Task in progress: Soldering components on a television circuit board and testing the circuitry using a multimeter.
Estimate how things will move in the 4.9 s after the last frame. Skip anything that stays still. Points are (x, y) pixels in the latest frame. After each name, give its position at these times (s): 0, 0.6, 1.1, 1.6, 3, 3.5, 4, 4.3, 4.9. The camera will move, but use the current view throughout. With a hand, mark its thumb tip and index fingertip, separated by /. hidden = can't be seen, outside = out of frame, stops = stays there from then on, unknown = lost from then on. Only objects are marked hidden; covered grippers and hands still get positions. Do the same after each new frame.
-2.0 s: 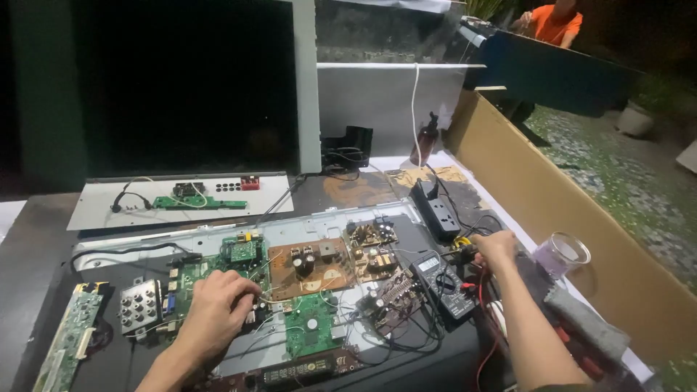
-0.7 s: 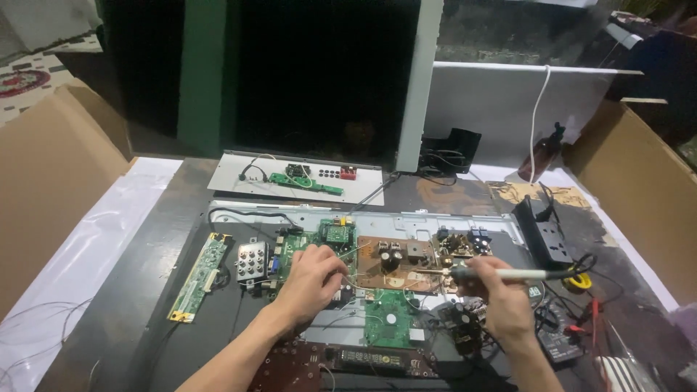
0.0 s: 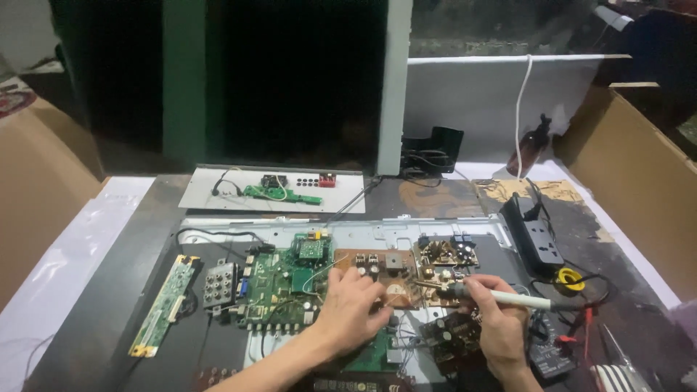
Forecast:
left hand: (392, 306)/(383, 304) (385, 309)/(389, 306) (380, 307)/(388, 306) stops

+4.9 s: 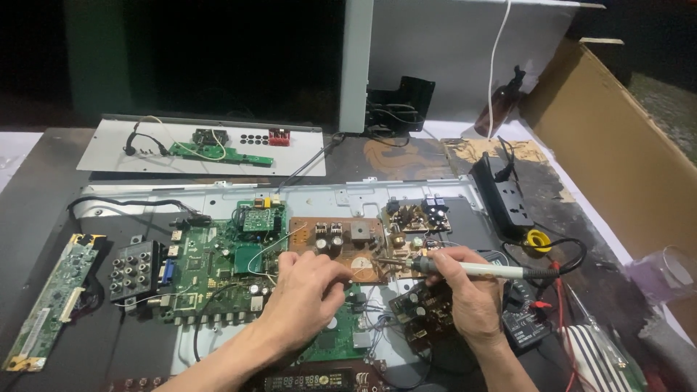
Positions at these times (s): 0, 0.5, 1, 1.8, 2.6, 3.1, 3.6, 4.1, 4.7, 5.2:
white-handled soldering iron: (464, 268) (463, 269) (462, 270) (465, 273) (463, 272) (461, 274) stops
right hand: (439, 256)/(429, 257) (438, 258)/(427, 261) (436, 259)/(427, 261) (439, 258)/(428, 263) (437, 258)/(428, 266) (434, 260)/(425, 268) (432, 259)/(423, 269) (429, 262)/(418, 266) (427, 265)/(419, 274) (432, 263)/(421, 269)

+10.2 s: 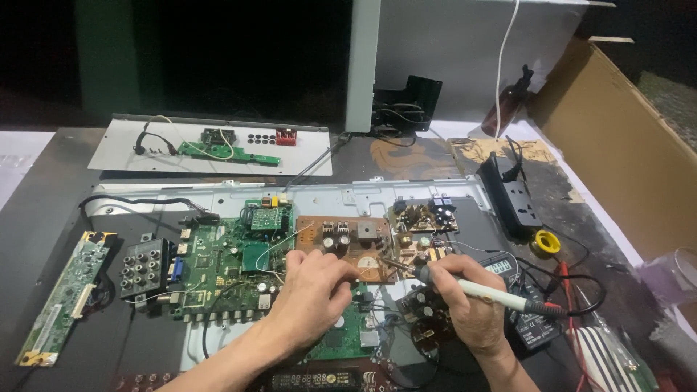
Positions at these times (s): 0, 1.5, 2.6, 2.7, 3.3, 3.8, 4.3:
white-handled soldering iron: (462, 285) (468, 285) (457, 293) (457, 296) (457, 293) (446, 307) (464, 291)
right hand: (435, 269)/(431, 275) (440, 267)/(432, 274) (428, 276)/(425, 282) (426, 277)/(425, 284) (428, 275)/(426, 280) (412, 288)/(414, 290) (437, 272)/(431, 275)

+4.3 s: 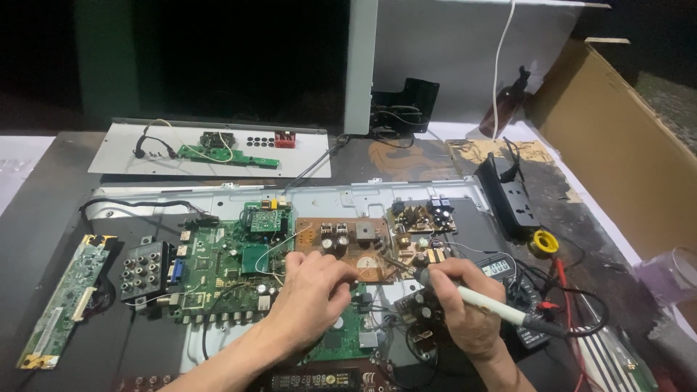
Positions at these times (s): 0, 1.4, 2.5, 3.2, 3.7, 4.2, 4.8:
white-handled soldering iron: (462, 292) (456, 294) (449, 302) (451, 299) stops
right hand: (435, 273)/(430, 276) (429, 275)/(426, 281) (418, 283)/(417, 288) (422, 280)/(421, 282) (426, 277)/(424, 276) stops

